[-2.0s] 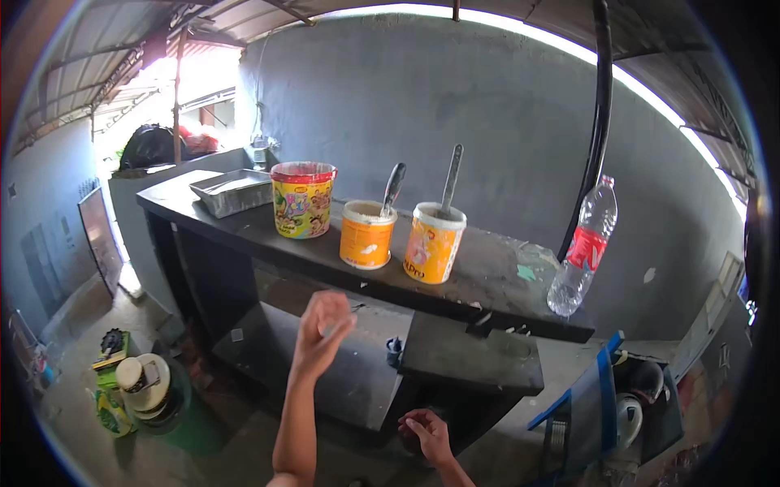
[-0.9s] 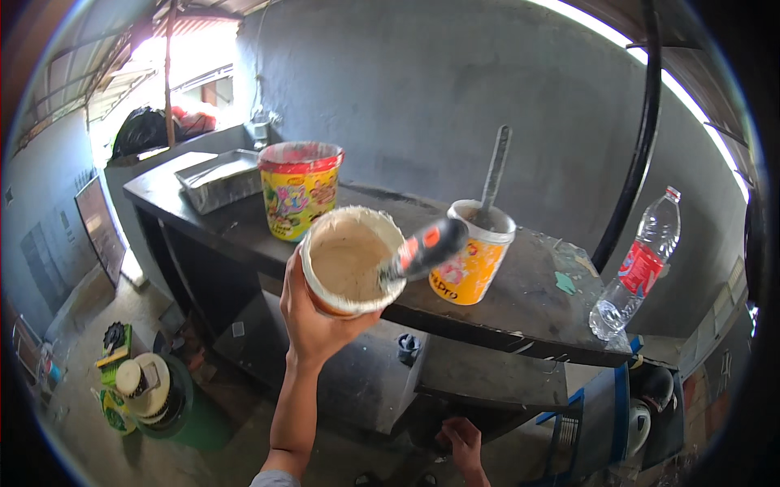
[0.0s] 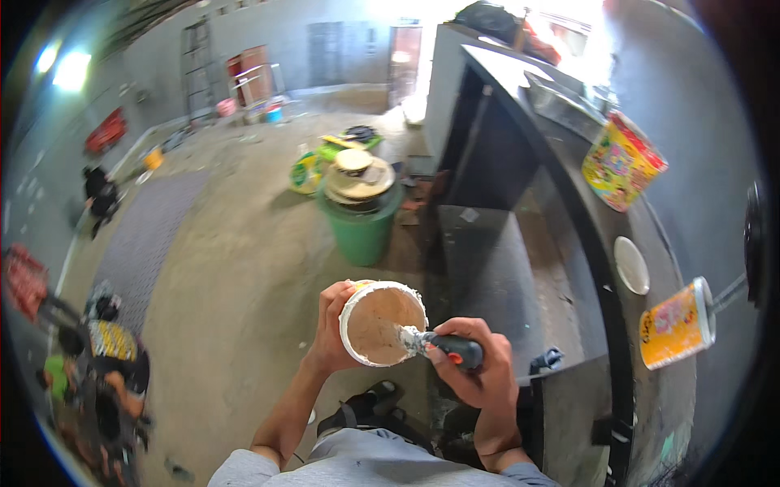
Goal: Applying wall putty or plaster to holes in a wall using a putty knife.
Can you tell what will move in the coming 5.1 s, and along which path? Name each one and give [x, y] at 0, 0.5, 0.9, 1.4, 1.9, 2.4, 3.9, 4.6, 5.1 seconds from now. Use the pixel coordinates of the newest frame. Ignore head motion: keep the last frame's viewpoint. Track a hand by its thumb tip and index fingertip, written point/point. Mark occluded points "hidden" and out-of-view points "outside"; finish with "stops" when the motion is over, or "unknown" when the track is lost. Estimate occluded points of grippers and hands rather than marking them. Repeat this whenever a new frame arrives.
small orange putty tub: [383, 323] [271, 406] [191, 428] [172, 451] [162, 448] [165, 445] [162, 441] [164, 415] [172, 396]
putty knife with black and orange handle: [429, 343] [266, 441] [150, 449] [153, 458] [153, 451] [154, 454] [149, 442] [130, 420] [127, 396]
left hand: [393, 348]/[353, 288] [308, 417]/[243, 376] [236, 438]/[178, 406] [207, 453]/[162, 439] [196, 450]/[152, 441] [202, 448]/[155, 436] [196, 442]/[149, 436] [202, 422]/[155, 402] [203, 411]/[167, 383]
right hand: [431, 352]/[440, 328] [292, 443]/[279, 424] [199, 450]/[181, 429] [181, 455]/[177, 441] [180, 450]/[171, 442] [186, 452]/[173, 445] [168, 446]/[170, 438] [165, 427]/[147, 413] [161, 405]/[145, 391]

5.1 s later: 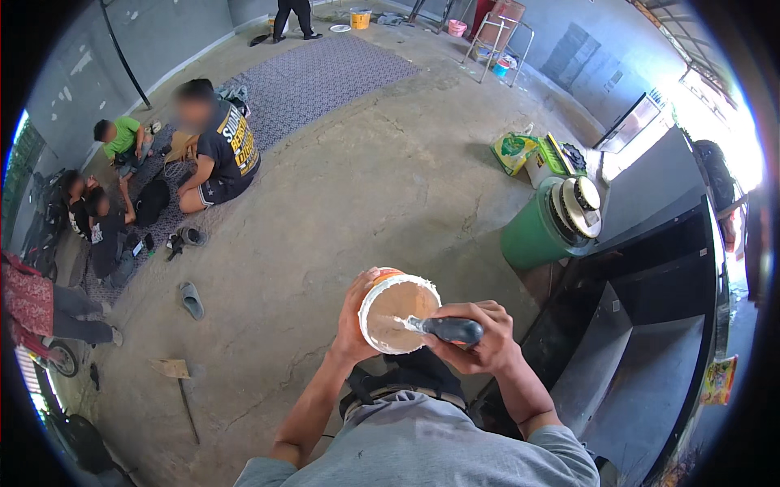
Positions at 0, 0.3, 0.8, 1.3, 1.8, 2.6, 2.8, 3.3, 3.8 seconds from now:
small orange putty tub: [399, 312] [410, 280] [419, 250] [400, 229] [349, 185] [368, 105] [375, 88] [343, 40] [338, 36]
putty knife with black and orange handle: [429, 326] [445, 269] [463, 226] [427, 206] [365, 152] [386, 59] [387, 48] [347, 15] [334, 3]
left hand: [406, 340]/[375, 278] [422, 310]/[394, 249] [439, 274]/[401, 227] [418, 254]/[389, 205] [365, 211]/[336, 170] [382, 123]/[368, 104] [386, 100]/[372, 85] [353, 43]/[346, 33] [344, 44]/[333, 31]
right hand: [426, 340]/[429, 315] [444, 282]/[448, 260] [460, 238]/[461, 224] [421, 214]/[421, 204] [356, 157]/[360, 148] [379, 53]/[386, 63] [374, 41]/[384, 51] [340, 10]/[350, 18] [330, 1]/[338, 5]

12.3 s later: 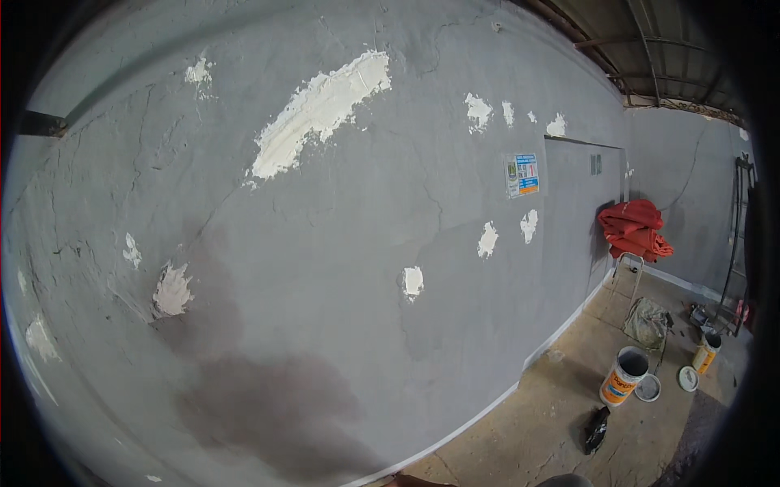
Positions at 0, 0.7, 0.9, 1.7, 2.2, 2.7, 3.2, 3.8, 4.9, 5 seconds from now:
small orange putty tub: hidden hidden outside [513, 470] [568, 454] hidden hidden hidden outside outside
putty knife with black and orange handle: hidden outside outside [526, 471] [596, 436] hidden hidden hidden outside outside
right hand: outside outside outside [533, 473]/[529, 465] [603, 437]/[596, 431] [602, 445]/[600, 440] [598, 443]/[594, 437] [603, 449]/[604, 444] outside outside

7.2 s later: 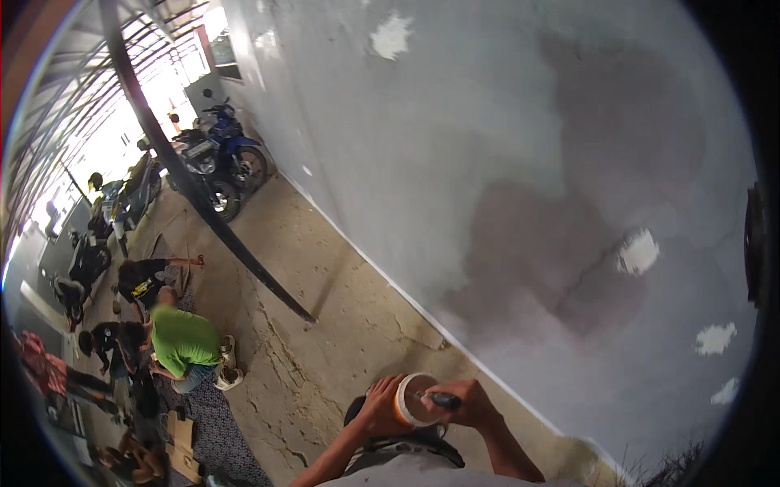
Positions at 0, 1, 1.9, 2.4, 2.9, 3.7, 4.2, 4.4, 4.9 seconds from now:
small orange putty tub: [416, 401] hidden [307, 182] [283, 160] [256, 156] [230, 142] [240, 131] [238, 124] [241, 116]
putty knife with black and orange handle: [436, 398] hidden [313, 165] [280, 142] [258, 145] [231, 126] [244, 115] [247, 117] [250, 121]
left hand: [412, 426]/[409, 375] [309, 296]/[310, 259] [312, 193]/[303, 175] [283, 170]/[277, 154] [253, 152]/[257, 154] [234, 146]/[226, 139] [238, 137]/[239, 127] [235, 130]/[239, 120] [237, 122]/[243, 110]
right hand: [424, 404]/[430, 394] [307, 298]/[311, 295] [306, 169]/[308, 163] [274, 145]/[279, 142] [253, 147]/[257, 147] [226, 128]/[229, 129] [243, 113]/[246, 116] [251, 111]/[251, 116] [252, 117]/[255, 121]

